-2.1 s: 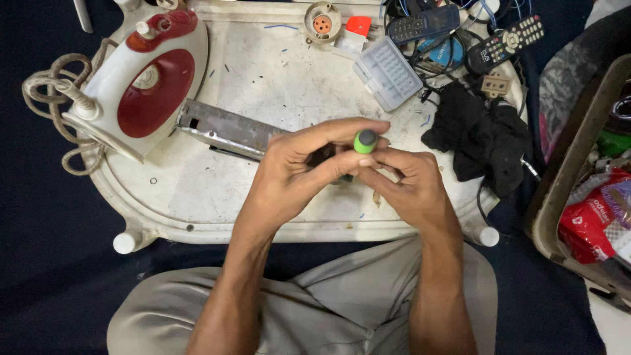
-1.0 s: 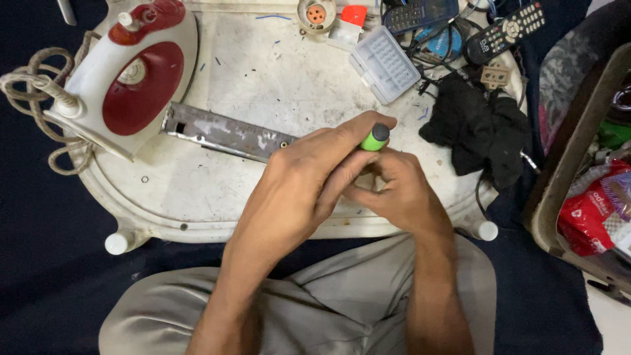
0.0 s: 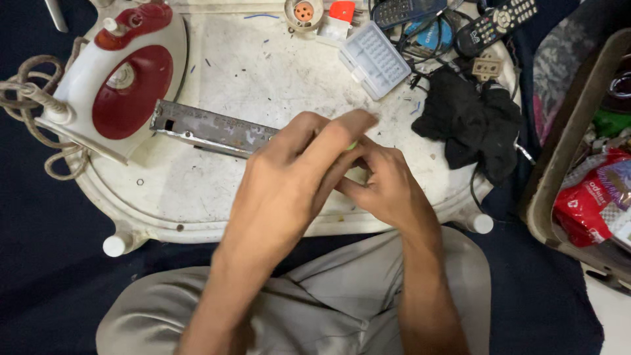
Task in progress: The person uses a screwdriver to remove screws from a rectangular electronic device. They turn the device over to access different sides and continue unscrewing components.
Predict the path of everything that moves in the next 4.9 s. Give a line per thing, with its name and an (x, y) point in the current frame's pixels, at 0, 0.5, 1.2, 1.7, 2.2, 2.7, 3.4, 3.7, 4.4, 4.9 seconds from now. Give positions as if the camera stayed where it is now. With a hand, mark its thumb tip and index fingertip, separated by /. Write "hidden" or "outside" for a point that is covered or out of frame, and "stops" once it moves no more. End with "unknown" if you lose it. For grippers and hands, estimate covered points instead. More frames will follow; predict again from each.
gray rectangular metal electronic device: (250, 139) (259, 140) (264, 139) (260, 141) (263, 138) (266, 140) (207, 120) (235, 125) (219, 122) (193, 111)
left hand: (355, 159)/(362, 123) (359, 185)/(357, 186) (338, 190)/(349, 165) (341, 182)/(353, 156) (331, 175)/(333, 167) (330, 189)/(343, 166) (340, 163)/(331, 145) (333, 176)/(324, 174) (333, 167)/(335, 162) (328, 167)/(327, 150)
right hand: (335, 178)/(341, 153) (343, 179)/(349, 146) (335, 176)/(345, 144) (338, 171)/(342, 153) (336, 177)/(341, 153) (330, 172)/(346, 126) (324, 174)/(330, 144) (333, 173)/(337, 146) (325, 178)/(332, 146) (321, 167)/(329, 152)

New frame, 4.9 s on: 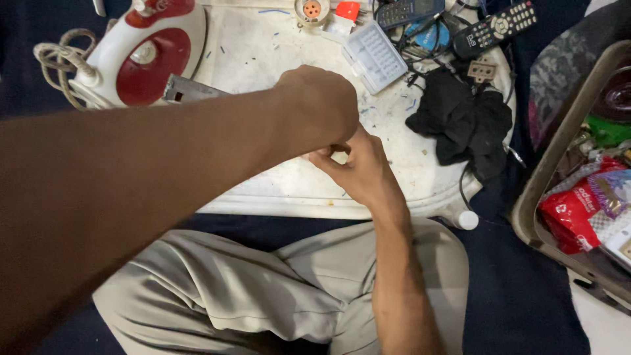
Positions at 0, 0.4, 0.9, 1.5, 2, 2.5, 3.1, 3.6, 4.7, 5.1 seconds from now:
green-handled screwdriver: hidden hidden hidden hidden hidden hidden hidden (236, 109) (261, 108) (259, 108)
gray rectangular metal electronic device: (202, 92) (245, 114) (255, 116) (258, 117) (253, 114) (250, 113) (247, 117) (255, 129) (246, 131) (244, 129)
left hand: (315, 150)/(317, 137) (327, 151)/(331, 142) (338, 151)/(346, 138) (352, 149)/(360, 140) (353, 162)/(359, 133) (347, 136)/(354, 127) (326, 130)/(324, 129) (247, 109)/(244, 96) (265, 120)/(257, 99) (263, 119)/(258, 101)
right hand: (312, 154)/(321, 141) (320, 160)/(328, 133) (322, 156)/(337, 117) (327, 158)/(343, 117) (328, 162)/(350, 116) (328, 147)/(345, 110) (342, 147)/(341, 127) (338, 136)/(332, 127) (309, 197)/(311, 194) (332, 185)/(337, 174)

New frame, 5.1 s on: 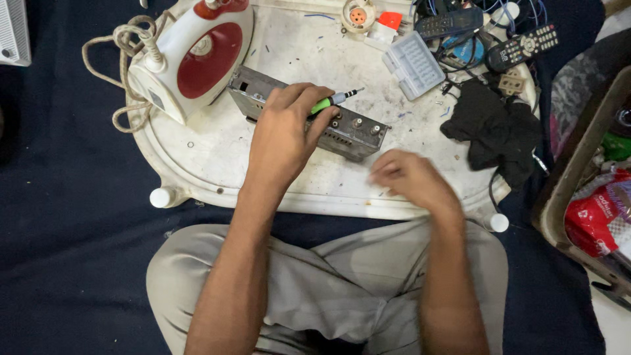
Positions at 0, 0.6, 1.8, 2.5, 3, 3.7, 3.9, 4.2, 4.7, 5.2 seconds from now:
green-handled screwdriver: (330, 102) (332, 93) (362, 92) (369, 97) (390, 103) (387, 100) (395, 91) (399, 94) hidden hidden
gray rectangular metal electronic device: (314, 120) (321, 121) (321, 122) (323, 124) (302, 122) (302, 127) (306, 127) (284, 114) (307, 118) (312, 114)
left hand: (334, 112)/(330, 95) (326, 107)/(327, 83) (367, 105)/(370, 80) (371, 113)/(378, 87) (383, 118)/(391, 92) (392, 114)/(389, 84) (400, 105)/(413, 58) (397, 107)/(400, 83) (384, 139)/(387, 129) (394, 158)/(397, 132)
right hand: (371, 181)/(374, 172) (341, 145)/(349, 101) (359, 144)/(374, 104) (362, 148)/(380, 106) (380, 139)/(385, 118) (375, 134)/(381, 108) (372, 133)/(376, 121) (373, 132)/(382, 104) (371, 137)/(377, 118) (360, 141)/(373, 115)

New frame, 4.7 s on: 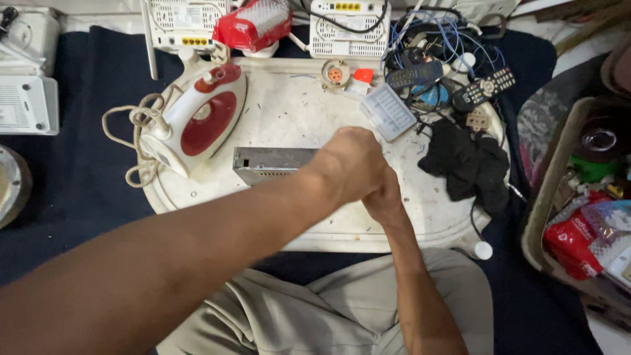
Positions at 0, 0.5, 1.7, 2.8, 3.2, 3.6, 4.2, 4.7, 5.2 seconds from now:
left hand: (356, 180)/(359, 172) (364, 196)/(368, 173) (355, 186)/(357, 164) (366, 173)/(369, 167) (357, 187)/(366, 172) (354, 179)/(362, 167) (363, 177)/(368, 166) (371, 170)/(374, 164) (359, 185)/(366, 167)
right hand: (352, 177)/(355, 161) (344, 180)/(354, 158) (344, 182)/(350, 164) (342, 184)/(350, 156) (340, 181)/(351, 153) (339, 185)/(347, 158) (341, 180)/(352, 153) stops

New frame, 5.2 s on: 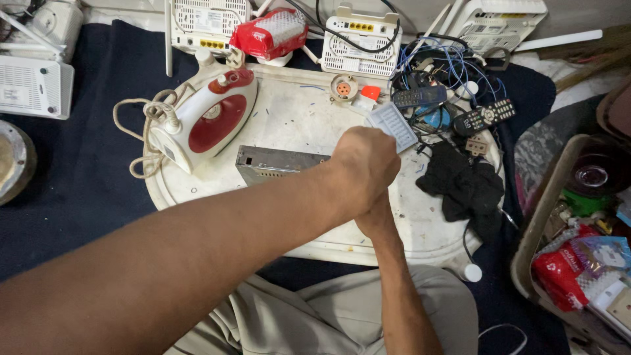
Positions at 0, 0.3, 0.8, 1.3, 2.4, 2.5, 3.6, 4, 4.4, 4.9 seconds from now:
gray rectangular metal electronic device: (299, 164) (297, 164) (296, 163) (284, 160) (306, 170) stops
left hand: (360, 197)/(368, 179) (361, 185)/(370, 173) (358, 190)/(361, 170) (355, 166)/(352, 160) (337, 183)/(333, 155) (336, 181)/(334, 152) (337, 175)/(336, 145) stops
right hand: (344, 188)/(355, 169) (349, 188)/(355, 175) (351, 186)/(357, 167) (354, 181)/(356, 167) (366, 205)/(370, 202) (361, 219)/(362, 217) (349, 231)/(350, 227) (372, 202)/(373, 195) (375, 183)/(379, 178) (343, 233)/(342, 225)

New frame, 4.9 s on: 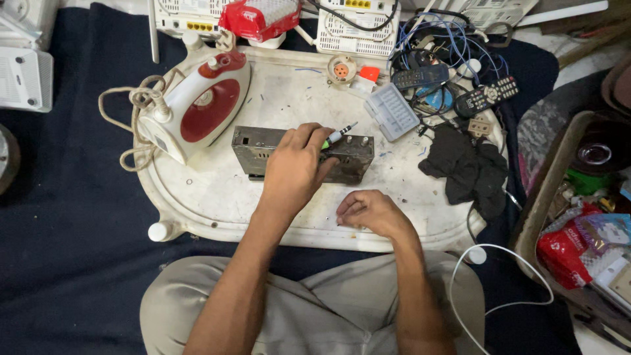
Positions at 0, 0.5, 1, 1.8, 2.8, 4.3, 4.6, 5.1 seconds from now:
green-handled screwdriver: (332, 138) (332, 138) (333, 141) (333, 142) (304, 143) (302, 124) (304, 123) (309, 125)
gray rectangular metal electronic device: (304, 155) (304, 155) (304, 157) (304, 158) (328, 164) (350, 166) stops
left hand: (333, 163)/(331, 131) (334, 162)/(331, 130) (334, 164)/(332, 133) (333, 166)/(330, 133) (307, 153)/(304, 136) (310, 126)/(314, 102) (312, 128)/(316, 104) (317, 132)/(320, 106)
right hand: (342, 222)/(340, 214) (352, 205)/(348, 198) (339, 223)/(320, 214) (357, 180)/(354, 170) (362, 181)/(365, 148) (318, 180)/(328, 148) (318, 179)/(323, 154) (314, 177)/(322, 159)

